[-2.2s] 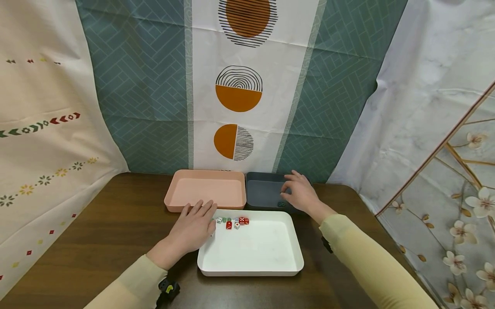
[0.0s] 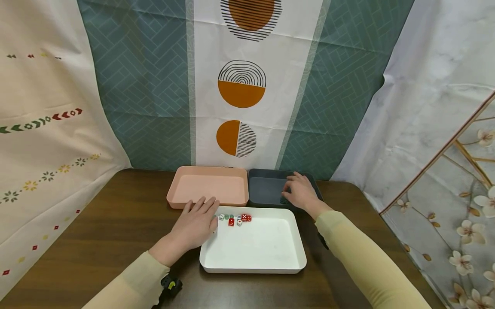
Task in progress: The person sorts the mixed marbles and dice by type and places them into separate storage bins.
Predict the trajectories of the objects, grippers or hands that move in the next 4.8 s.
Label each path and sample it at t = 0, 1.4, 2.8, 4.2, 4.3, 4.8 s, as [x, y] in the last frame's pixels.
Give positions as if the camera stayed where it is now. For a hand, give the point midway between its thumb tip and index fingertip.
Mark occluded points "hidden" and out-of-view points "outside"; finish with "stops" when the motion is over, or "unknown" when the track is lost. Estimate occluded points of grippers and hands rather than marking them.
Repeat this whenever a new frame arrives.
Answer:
right hand: [281, 194] [279, 190] [263, 193] [231, 217] stops

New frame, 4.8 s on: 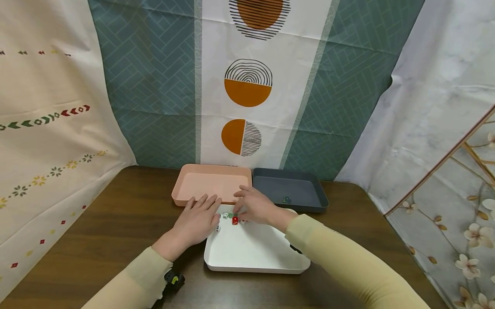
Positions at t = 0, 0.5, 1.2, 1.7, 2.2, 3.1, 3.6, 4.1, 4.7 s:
green glass marble: [235, 215] [236, 215] [241, 210] [250, 202] [260, 199] [281, 189] [288, 187] [292, 189] [292, 190]
right hand: [234, 218] [236, 221] [239, 212] [248, 205] [259, 201] [279, 191] [285, 189] [290, 192] [290, 191]

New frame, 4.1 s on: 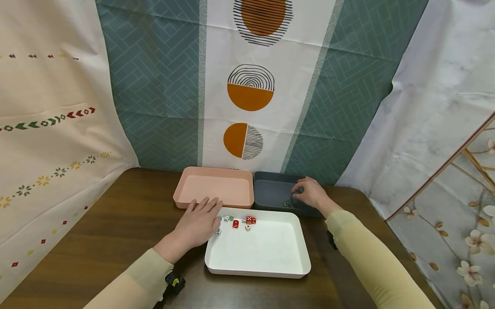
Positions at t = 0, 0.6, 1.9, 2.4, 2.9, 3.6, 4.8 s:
right hand: [291, 195] [291, 195] [284, 195] [276, 195] [261, 200] [243, 207] [230, 218]

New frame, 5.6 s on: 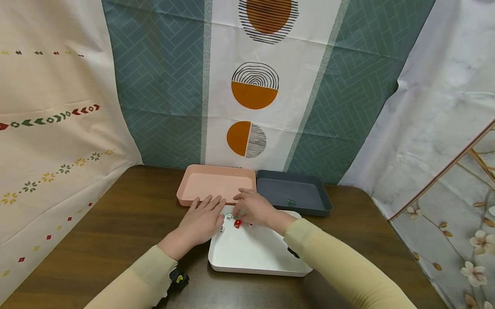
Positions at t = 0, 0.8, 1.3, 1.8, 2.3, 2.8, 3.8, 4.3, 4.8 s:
green glass marble: [234, 217] [237, 217] [243, 211] [253, 203] [264, 199] [277, 193] [293, 190] [294, 191] hidden
right hand: [235, 219] [237, 220] [241, 214] [251, 206] [263, 200] [275, 196] [291, 192] [292, 193] unknown

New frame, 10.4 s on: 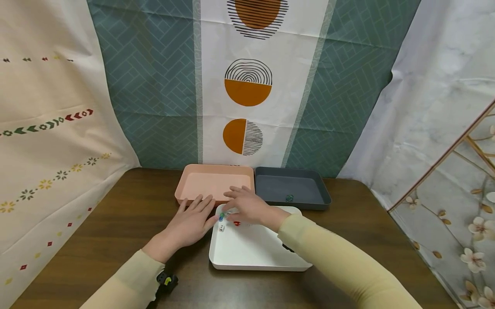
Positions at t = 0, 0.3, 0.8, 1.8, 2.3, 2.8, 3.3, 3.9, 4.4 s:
green glass marble: [222, 215] [222, 215] [222, 215] [221, 218] [222, 217] [231, 211] [244, 202] [260, 196] [271, 192]
right hand: [222, 216] [222, 218] [221, 217] [218, 221] [220, 220] [229, 212] [243, 205] [259, 198] [270, 194]

